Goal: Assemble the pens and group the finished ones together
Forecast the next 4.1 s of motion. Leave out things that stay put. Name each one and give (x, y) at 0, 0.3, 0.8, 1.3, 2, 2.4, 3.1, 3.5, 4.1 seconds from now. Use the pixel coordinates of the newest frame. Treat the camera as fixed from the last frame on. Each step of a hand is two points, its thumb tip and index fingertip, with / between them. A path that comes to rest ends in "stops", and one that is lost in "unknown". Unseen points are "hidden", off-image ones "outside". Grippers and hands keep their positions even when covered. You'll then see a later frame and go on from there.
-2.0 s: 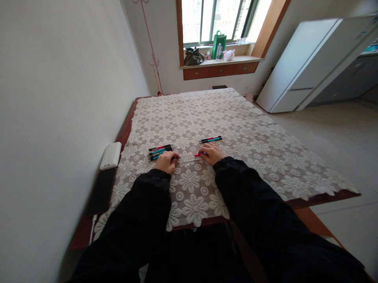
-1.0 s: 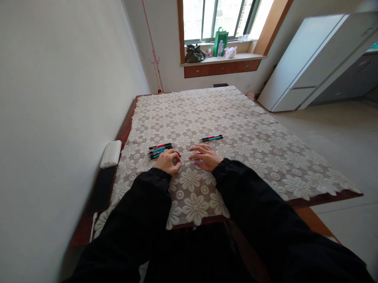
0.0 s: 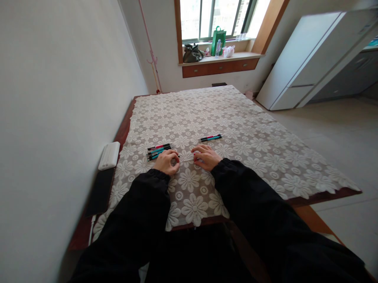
right hand: (195, 163)/(195, 163) (197, 153)/(195, 155) (203, 156)/(196, 156) (203, 153)/(199, 153) (203, 154)/(198, 154) (200, 156)/(197, 156) (197, 158)/(196, 159) (197, 159)/(196, 160) (194, 158)/(193, 158)

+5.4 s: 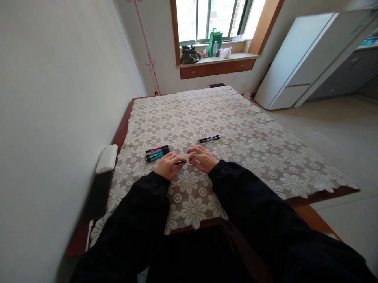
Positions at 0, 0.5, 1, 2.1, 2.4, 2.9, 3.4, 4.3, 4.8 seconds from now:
left hand: (183, 163)/(186, 162) (178, 160)/(181, 158) (175, 161)/(178, 159) (175, 161)/(179, 158) (174, 162)/(178, 160) (177, 163)/(180, 161) (186, 166)/(186, 163) (183, 162)/(184, 161) (182, 161)/(182, 159)
right hand: (189, 161)/(189, 163) (197, 155)/(194, 155) (193, 162)/(194, 162) (194, 159)/(187, 155) (193, 163)/(186, 159) (195, 158)/(191, 158) (188, 163)/(189, 162) (195, 156)/(194, 156) (190, 161)/(189, 161)

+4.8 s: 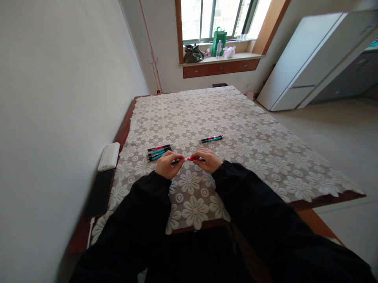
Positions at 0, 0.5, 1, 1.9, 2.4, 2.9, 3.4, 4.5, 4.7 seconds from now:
pink and black pen: (193, 159) (195, 154) (202, 149) (202, 149) (200, 152) (197, 157) (193, 162) stops
left hand: (184, 160)/(184, 159) (183, 159)/(183, 157) (177, 164)/(178, 159) (177, 160)/(179, 157) (178, 159)/(180, 157) (182, 161)/(185, 159) (184, 163)/(186, 160) stops
right hand: (192, 161)/(191, 160) (195, 155)/(193, 147) (202, 147)/(200, 138) (201, 149)/(199, 142) (199, 153)/(195, 153) (196, 158)/(192, 155) (193, 163)/(190, 160) stops

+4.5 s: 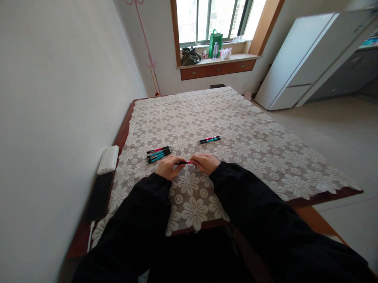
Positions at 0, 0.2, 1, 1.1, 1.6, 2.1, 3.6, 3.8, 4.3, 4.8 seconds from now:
pink and black pen: (190, 163) (190, 162) (189, 163) (190, 162) (190, 160) (190, 160) (188, 153) (188, 155) (190, 153) (212, 144)
black pen grip section: (182, 163) (182, 162) (182, 162) (181, 162) (184, 160) (185, 160) (179, 153) (180, 155) (181, 154) (205, 144)
left hand: (184, 165)/(185, 162) (184, 164)/(185, 162) (184, 164)/(185, 162) (184, 164)/(185, 162) (181, 160)/(180, 164) (183, 161)/(182, 161) (176, 154)/(176, 155) (177, 156)/(177, 156) (178, 157)/(177, 156) (171, 156)/(171, 152)
right hand: (191, 162)/(191, 162) (190, 163)/(191, 162) (190, 163)/(193, 164) (190, 164)/(191, 162) (191, 161)/(192, 160) (191, 160)/(192, 161) (205, 145)/(195, 147) (204, 149)/(198, 152) (198, 150)/(195, 149) (222, 140)/(219, 139)

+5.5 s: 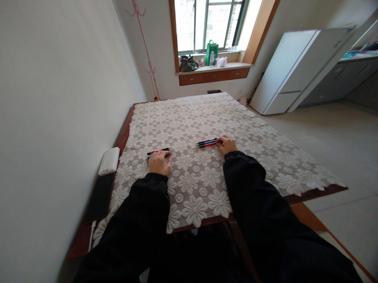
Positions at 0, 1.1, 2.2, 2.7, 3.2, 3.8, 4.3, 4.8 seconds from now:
teal and black pen: hidden hidden (165, 157) (170, 157) (187, 154) (189, 159) stops
black pen grip section: hidden hidden hidden hidden (176, 156) (179, 161) stops
left hand: (171, 158)/(170, 154) (167, 159)/(168, 154) (166, 159)/(166, 155) (174, 156)/(174, 154) (180, 156)/(176, 154) (181, 163)/(181, 162) (179, 164)/(179, 169) (182, 164)/(183, 161)
right hand: (217, 143)/(216, 143) (216, 143)/(215, 142) (212, 141)/(210, 139) (201, 149)/(202, 151) (194, 159)/(192, 157) (194, 158)/(199, 163) (193, 161)/(197, 164) (193, 164)/(195, 164)

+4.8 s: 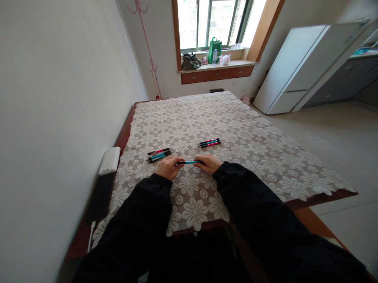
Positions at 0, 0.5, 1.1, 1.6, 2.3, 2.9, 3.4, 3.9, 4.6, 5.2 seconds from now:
teal and black pen: (189, 163) (190, 165) (189, 166) (189, 163) (190, 164) (191, 164) (193, 162) (197, 157) (199, 157) (202, 154)
left hand: (183, 164)/(184, 161) (185, 166)/(187, 164) (183, 165)/(181, 173) (184, 165)/(182, 165) (185, 165)/(184, 168) (186, 167)/(185, 165) (182, 165)/(185, 162) (177, 162)/(181, 160) (178, 162)/(182, 160) (181, 163)/(184, 161)
right hand: (194, 164)/(196, 165) (192, 166)/(195, 168) (192, 167)/(193, 168) (193, 164)/(193, 164) (192, 166)/(192, 165) (192, 166)/(192, 165) (193, 163)/(192, 163) (199, 157)/(195, 156) (204, 156)/(194, 158) (204, 154)/(200, 153)

